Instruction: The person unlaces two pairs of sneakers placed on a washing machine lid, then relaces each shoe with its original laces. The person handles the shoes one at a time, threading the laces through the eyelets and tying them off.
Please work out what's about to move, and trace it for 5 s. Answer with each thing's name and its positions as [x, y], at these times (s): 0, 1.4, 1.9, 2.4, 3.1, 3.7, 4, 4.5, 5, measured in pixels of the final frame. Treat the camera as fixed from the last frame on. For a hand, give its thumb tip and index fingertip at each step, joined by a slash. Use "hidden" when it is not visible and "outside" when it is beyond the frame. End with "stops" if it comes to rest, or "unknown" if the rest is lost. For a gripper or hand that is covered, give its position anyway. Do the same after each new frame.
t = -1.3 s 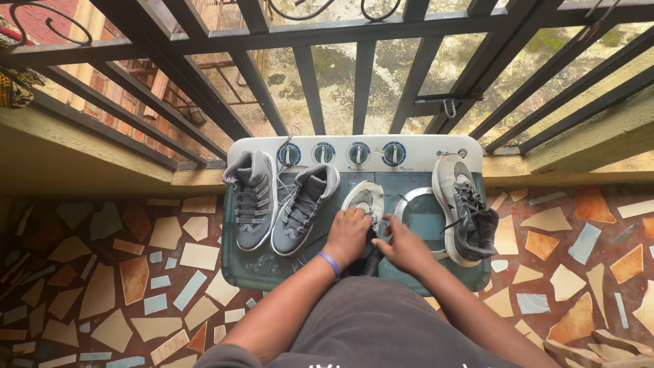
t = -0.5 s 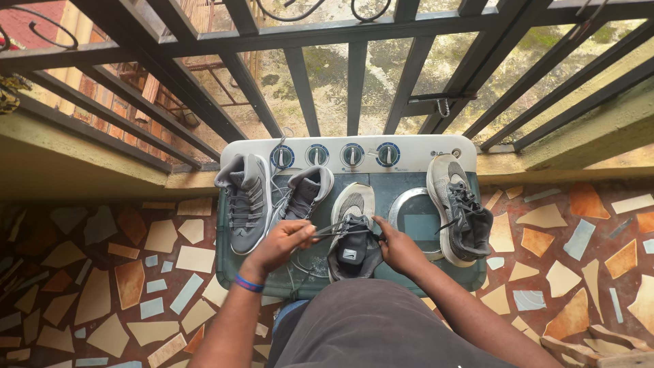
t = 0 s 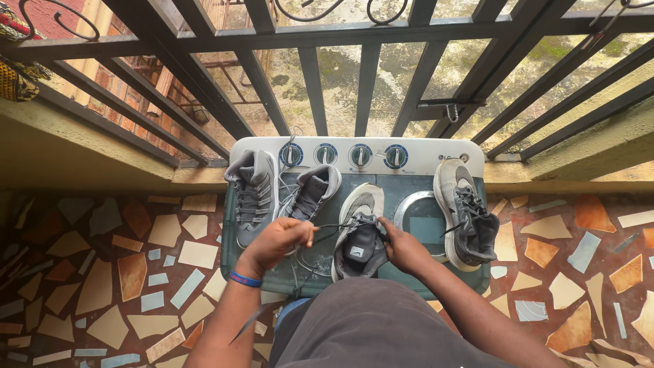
white and black running shoe: [360, 233] [353, 235] [363, 216] stops
white and black running shoe: [465, 214] [465, 214] [465, 214] [465, 214] [465, 214] [465, 214] [454, 223] [442, 224] [429, 227]
dark shoelace: [313, 230] hidden hidden [436, 188] [338, 257] [372, 220] stops
dark shoelace: [466, 206] [466, 206] [466, 206] [466, 206] [466, 206] [466, 206] [466, 206] [466, 206] [437, 222]
left hand: [320, 232]/[312, 248] [332, 253]/[329, 250] [353, 235]/[344, 233] [336, 276]/[337, 269] [334, 256]/[317, 267] [454, 254]/[432, 249] [437, 238]/[428, 237] [439, 253]/[429, 236] [403, 222]/[402, 220]

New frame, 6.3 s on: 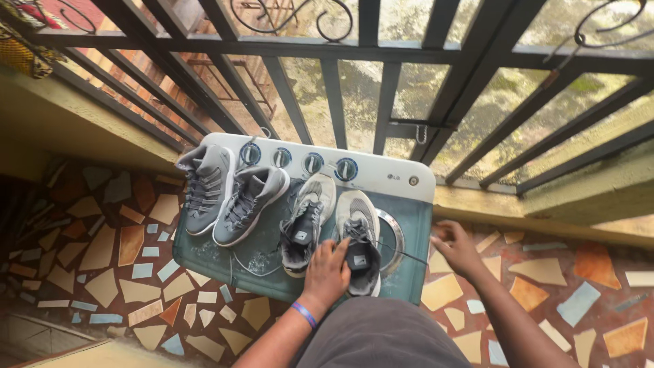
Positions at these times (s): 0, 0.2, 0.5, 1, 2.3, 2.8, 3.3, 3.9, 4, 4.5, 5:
dark shoelace: [386, 245] [365, 235] [354, 238] [342, 241] [353, 237] [305, 246] [353, 234] [385, 235] [395, 229] [396, 237] [355, 231]
left hand: [347, 267]/[345, 241] [362, 255]/[362, 242] [338, 241]/[340, 250] [328, 273]/[315, 264] [347, 252]/[347, 247] [270, 269]/[269, 283] [356, 264]/[343, 262] [348, 264]/[343, 267] [347, 263]/[343, 267] [357, 253]/[352, 238] [355, 232]/[354, 232]
right hand: [432, 241]/[438, 229] [383, 261]/[388, 240] [382, 257]/[377, 236] [367, 258]/[350, 241] [383, 259]/[380, 233] [387, 254]/[379, 226] [363, 252]/[366, 244] [415, 222]/[417, 234] [434, 211]/[429, 219] [457, 243]/[460, 214] [385, 260]/[385, 233]

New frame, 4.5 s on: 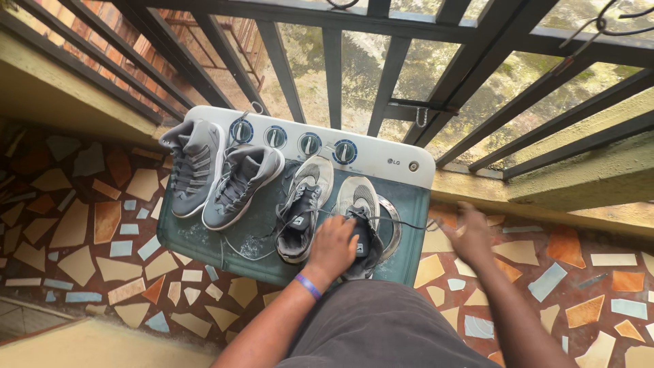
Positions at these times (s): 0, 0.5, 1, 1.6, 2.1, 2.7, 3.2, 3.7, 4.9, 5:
white and black running shoe: [304, 209] [304, 209] [304, 209] [304, 209] [304, 209] [304, 209] [304, 209] [304, 209] [292, 218] [295, 218]
dark shoelace: [393, 221] [354, 214] [320, 223] [356, 207] [434, 223] outside [386, 252] [318, 251] [338, 278] [339, 280]
left hand: [356, 237]/[351, 221] [353, 215]/[352, 214] [277, 231]/[269, 248] [360, 248]/[341, 241] [345, 241]/[341, 241] [355, 245]/[324, 223] [376, 276]/[385, 283] [289, 237]/[299, 241] [273, 241]/[273, 248] [245, 230]/[253, 242]
right hand: [453, 229]/[459, 200] [383, 244]/[384, 217] [393, 245]/[392, 214] [378, 220]/[375, 214] [501, 237]/[493, 236] [647, 237]/[643, 231] [403, 238]/[396, 238] [370, 263]/[367, 264] [302, 249]/[312, 221] [303, 249]/[314, 227]

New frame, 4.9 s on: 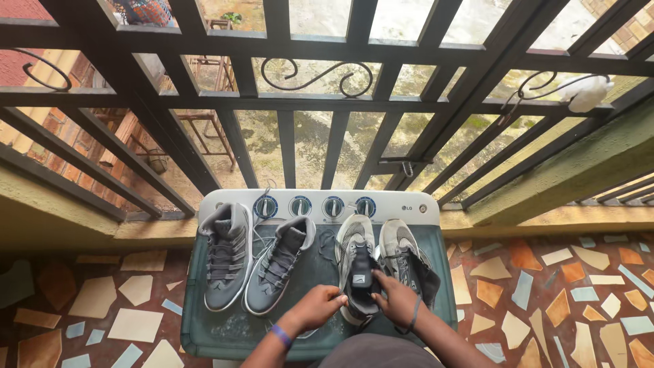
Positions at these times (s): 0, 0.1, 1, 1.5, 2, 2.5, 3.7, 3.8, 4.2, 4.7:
gray high-top sneaker: [226, 256] [226, 256] [226, 256] [226, 256] [226, 256] [226, 256] [226, 256] [226, 256] [226, 256] [249, 247]
gray high-top sneaker: [279, 265] [279, 265] [279, 265] [279, 265] [279, 265] [279, 265] [296, 254] [296, 259] [322, 264] [371, 249]
white and black running shoe: [358, 269] [358, 269] [357, 261] [357, 261] [367, 266] [381, 266] [398, 253] stops
white and black running shoe: [408, 266] [408, 266] [408, 266] [408, 266] [415, 272] [417, 272] [430, 256] stops
dark shoelace: [413, 315] [413, 317] [407, 279] [420, 246] [416, 231] stops
left hand: [347, 296]/[342, 304] [333, 289]/[338, 300] [335, 261]/[326, 272] [410, 242]/[407, 255] [365, 257]/[346, 235] [370, 283]/[358, 256] [288, 309]/[285, 312] [279, 318]/[275, 319] [222, 290]/[220, 297] [256, 288]/[247, 286]
right hand: [374, 297]/[374, 268] [373, 296]/[375, 273] [401, 281]/[388, 245] [407, 282]/[432, 233] [429, 278]/[438, 257] [436, 298]/[432, 272] [330, 223]/[320, 202] [318, 219]/[305, 201] [364, 263]/[361, 245] [386, 290]/[401, 279]

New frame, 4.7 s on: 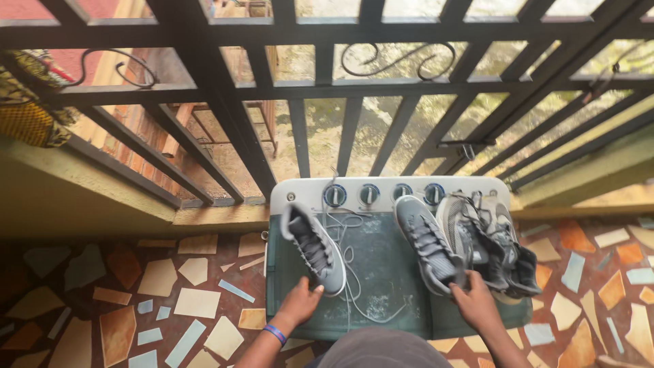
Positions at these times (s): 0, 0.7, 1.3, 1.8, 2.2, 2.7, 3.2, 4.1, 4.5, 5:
gray high-top sneaker: [314, 248] [325, 254] [284, 278] [280, 261] [288, 267] [313, 273] [329, 274] [336, 268] [343, 269] [349, 269]
light gray shoelaces: [349, 256] [349, 256] [349, 256] [350, 242] [376, 252] [520, 218] [570, 234] [450, 257] stops
left hand: [322, 288]/[309, 285] [284, 225]/[294, 211] [243, 295]/[248, 286] [252, 295]/[253, 289] [266, 302]/[264, 297] [295, 310]/[289, 307] [330, 319]/[313, 311] [338, 308]/[331, 280] [328, 286]/[332, 278] [349, 297]/[331, 275]
right hand: [453, 286]/[465, 275] [397, 293]/[398, 271] [356, 291]/[365, 248] [354, 263]/[353, 256] [424, 247]/[423, 244] [568, 213]/[578, 211] [595, 220]/[612, 209] [363, 298]/[355, 279] [355, 290]/[350, 271] [357, 289]/[346, 274]

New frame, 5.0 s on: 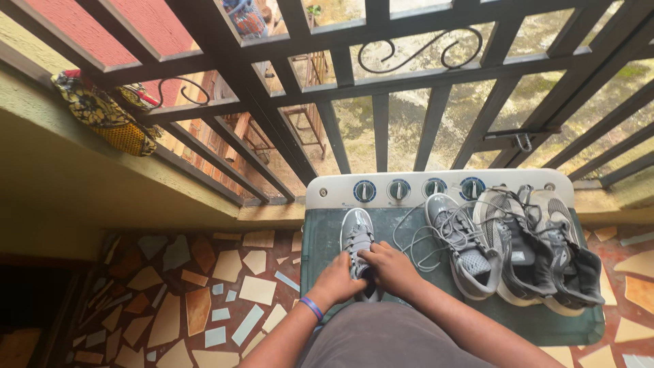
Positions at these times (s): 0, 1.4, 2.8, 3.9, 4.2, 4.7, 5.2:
gray high-top sneaker: [359, 250] [373, 251] [341, 253] [338, 283] [339, 290] [339, 312] [336, 315]
left hand: [365, 281]/[349, 259] [359, 272]/[362, 272] [320, 250]/[337, 241] [317, 268]/[336, 256] [308, 286]/[327, 279] [312, 305]/[331, 296] [308, 297]/[327, 287]
right hand: [372, 274]/[362, 258] [358, 267]/[368, 272] [372, 240]/[378, 224] [374, 256]/[372, 239] [380, 260]/[374, 243] [378, 313]/[378, 257] [375, 328]/[370, 261]

